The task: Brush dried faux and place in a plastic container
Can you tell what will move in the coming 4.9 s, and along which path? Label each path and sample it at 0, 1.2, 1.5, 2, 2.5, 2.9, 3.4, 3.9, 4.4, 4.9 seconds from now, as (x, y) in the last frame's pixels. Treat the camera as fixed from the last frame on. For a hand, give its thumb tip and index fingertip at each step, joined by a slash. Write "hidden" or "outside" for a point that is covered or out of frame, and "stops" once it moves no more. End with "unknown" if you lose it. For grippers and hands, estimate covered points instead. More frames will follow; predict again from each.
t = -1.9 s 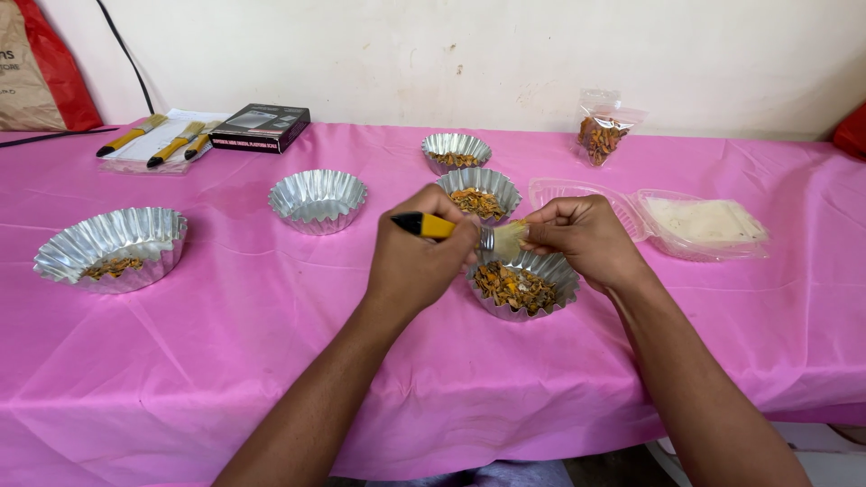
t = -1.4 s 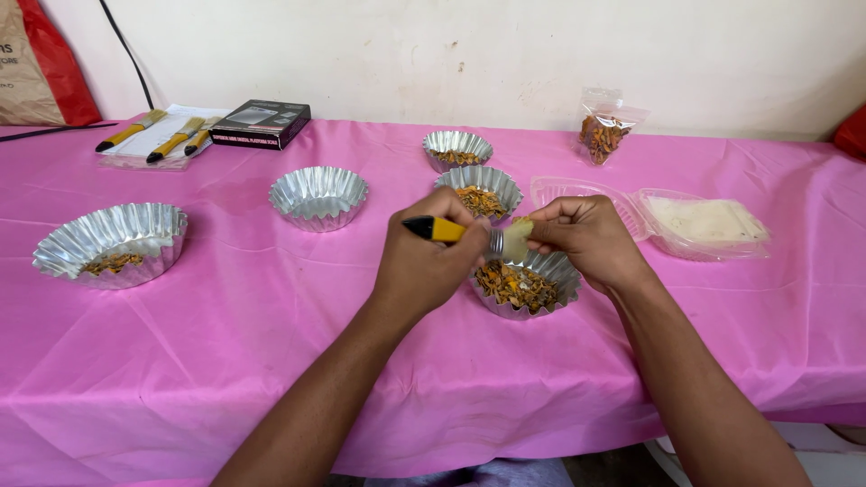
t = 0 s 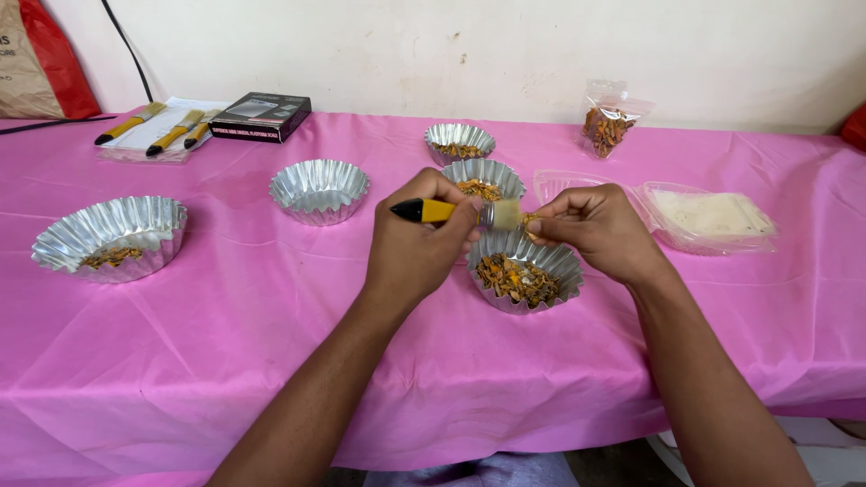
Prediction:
long dried orange slice: hidden hidden hidden hidden hidden hidden hidden hidden (496, 255) (517, 228)
left hand: (473, 202)/(471, 209) (481, 207)/(470, 225) stops
right hand: (532, 228)/(531, 220) (580, 209)/(582, 201) (522, 268)/(512, 267) (521, 275)/(522, 275) (515, 270)/(512, 272) (502, 261)/(511, 265) (498, 270)/(512, 277) (506, 274)/(510, 275) (515, 261)/(523, 264) (519, 230)/(507, 228)

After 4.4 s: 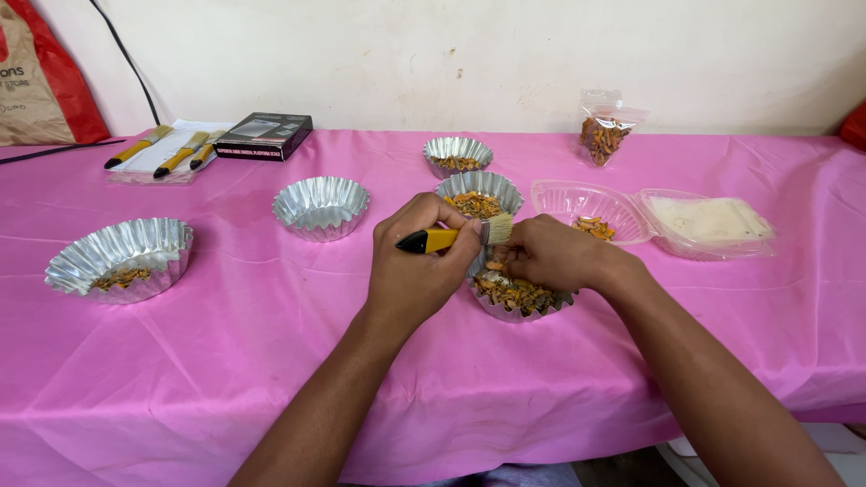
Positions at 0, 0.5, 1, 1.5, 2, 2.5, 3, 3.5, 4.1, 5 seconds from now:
long dried orange slice: (494, 265) (513, 238) (515, 238) (516, 219) (518, 215) (525, 212) (525, 211) (523, 217) (527, 211) (531, 202)
left hand: (474, 218)/(458, 238) (473, 223)/(461, 238) (475, 215)/(464, 229) (473, 225)/(470, 239) (478, 229)/(472, 246) (479, 230)/(471, 245) (467, 223)/(464, 233) (473, 223)/(464, 241) (476, 220)/(468, 231) (486, 237)/(471, 252)
right hand: (513, 270)/(521, 273) (515, 240)/(504, 239) (522, 236)/(514, 231) (522, 232)/(518, 227) (523, 228)/(521, 227) (530, 223)/(532, 223) (528, 222)/(531, 221) (522, 230)/(522, 230) (516, 229)/(511, 223) (538, 209)/(543, 209)

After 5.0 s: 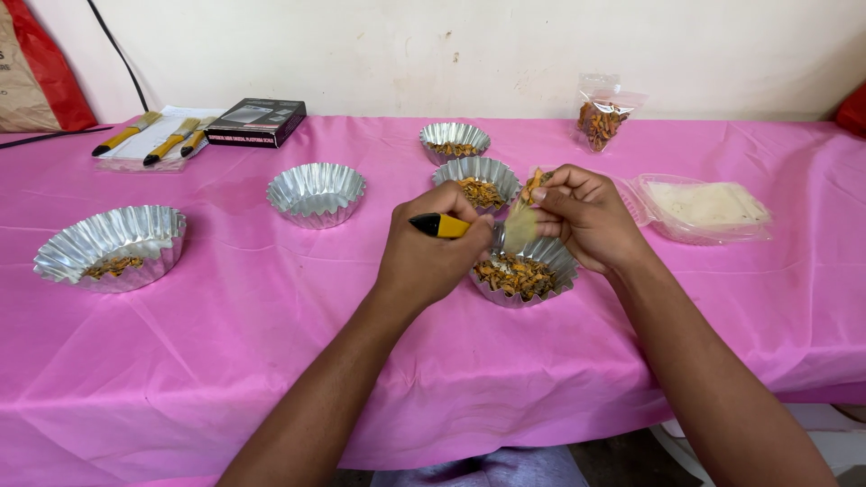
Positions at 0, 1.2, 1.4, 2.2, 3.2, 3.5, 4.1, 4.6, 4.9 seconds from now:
yellow-handled paintbrush: (471, 230) (469, 210) (474, 229) (471, 231) (457, 222) (456, 220) (457, 223) (457, 216) (460, 214)
long dried orange slice: (533, 185) (530, 193) (530, 194) (572, 170) hidden hidden hidden hidden hidden
small dried orange chip: hidden hidden hidden hidden hidden hidden (510, 248) (522, 232) (526, 220)
left hand: (489, 219)/(475, 234) (495, 200)/(490, 200) (488, 224)/(486, 235) (484, 229)/(477, 242) (475, 208)/(467, 225) (473, 210)/(464, 223) (476, 212)/(468, 228) (470, 205)/(472, 212) (472, 200)/(474, 205)
right hand: (540, 193)/(545, 192) (534, 199)/(537, 198) (535, 203)/(538, 201) (577, 187)/(577, 182) (522, 275)/(512, 264) (522, 267)/(512, 268) (523, 252)/(510, 253) (525, 225)/(516, 213) (525, 209)/(516, 198)

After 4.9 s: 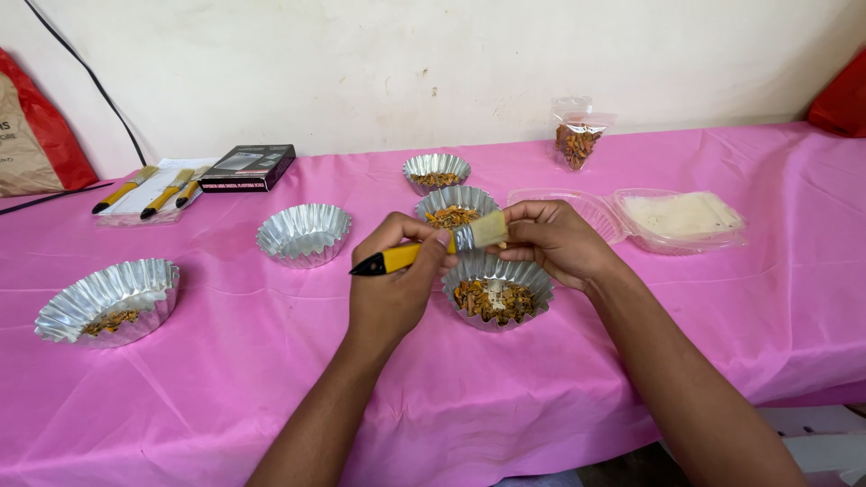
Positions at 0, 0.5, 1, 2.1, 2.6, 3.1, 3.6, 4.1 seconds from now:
yellow-handled paintbrush: (430, 248) (430, 246) (435, 250) (440, 260) (431, 255) (407, 249) (415, 251) (413, 254)
small dried orange chip: (502, 245) (502, 245) (501, 246) (499, 227) hidden hidden hidden hidden
left hand: (440, 233)/(443, 238) (442, 231)/(441, 237) (449, 236)/(448, 245) (453, 248)/(454, 256) (448, 240)/(445, 251) (421, 227)/(418, 236) (426, 229)/(420, 248) (426, 231)/(420, 249)
right hand: (500, 234)/(491, 224) (510, 230)/(500, 223) (502, 236)/(493, 227) (505, 236)/(496, 225) (572, 207)/(578, 193) (480, 220)/(480, 228) (466, 312)/(466, 297) (483, 278)/(481, 272)

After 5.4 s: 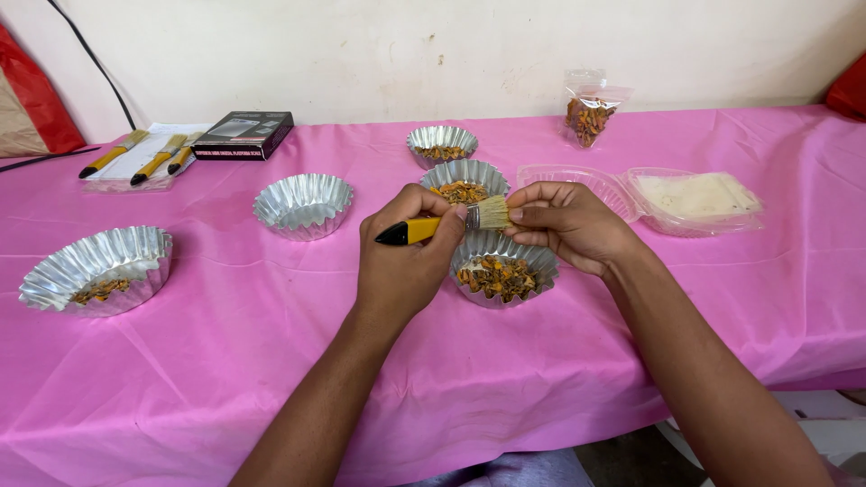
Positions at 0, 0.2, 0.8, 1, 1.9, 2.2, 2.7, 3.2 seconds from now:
small dried orange chip: (505, 222) (508, 218) (506, 218) (505, 211) (506, 212) (518, 207) hidden hidden
left hand: (457, 207)/(451, 224) (458, 215)/(450, 234) (457, 204)/(454, 219) (460, 213)/(452, 229) (459, 207)/(454, 219) (459, 215)/(458, 228) (452, 214)/(444, 233) (451, 205)/(452, 197)
right hand: (513, 215)/(510, 206) (508, 218)/(505, 210) (510, 213)/(511, 205) (509, 209)/(512, 199) (513, 207)/(516, 198) (517, 205)/(520, 196) (582, 195)/(577, 171) (519, 252)/(498, 267)

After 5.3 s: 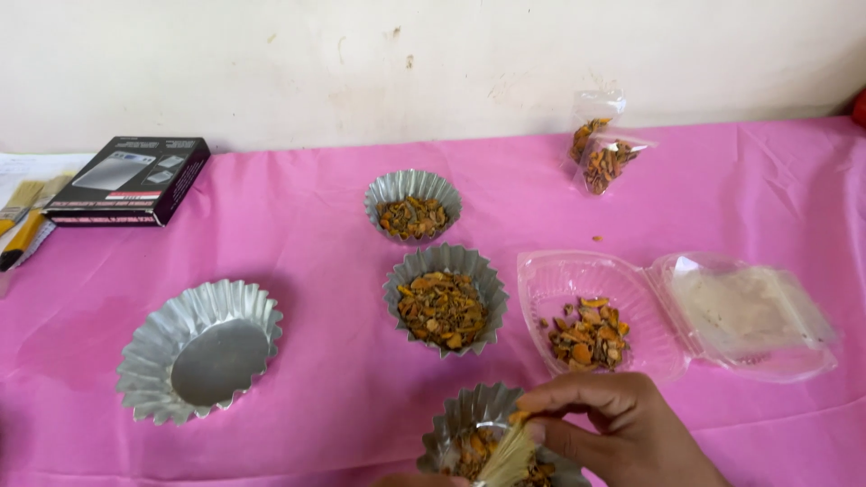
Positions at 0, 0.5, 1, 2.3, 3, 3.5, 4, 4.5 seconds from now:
yellow-handled paintbrush: hidden hidden (381, 465) (497, 484) (432, 467) (374, 468) (355, 486) (364, 480)
broad dried orange slice: hidden hidden hidden (538, 405) (547, 429) (529, 441) (547, 436) hidden
right hand: (533, 432)/(517, 406) (618, 354)/(601, 327) (476, 476)/(464, 459) (546, 420)/(530, 420) (549, 419)/(534, 402) (542, 449)/(528, 429) (594, 465)/(547, 414) (528, 479)/(505, 452)

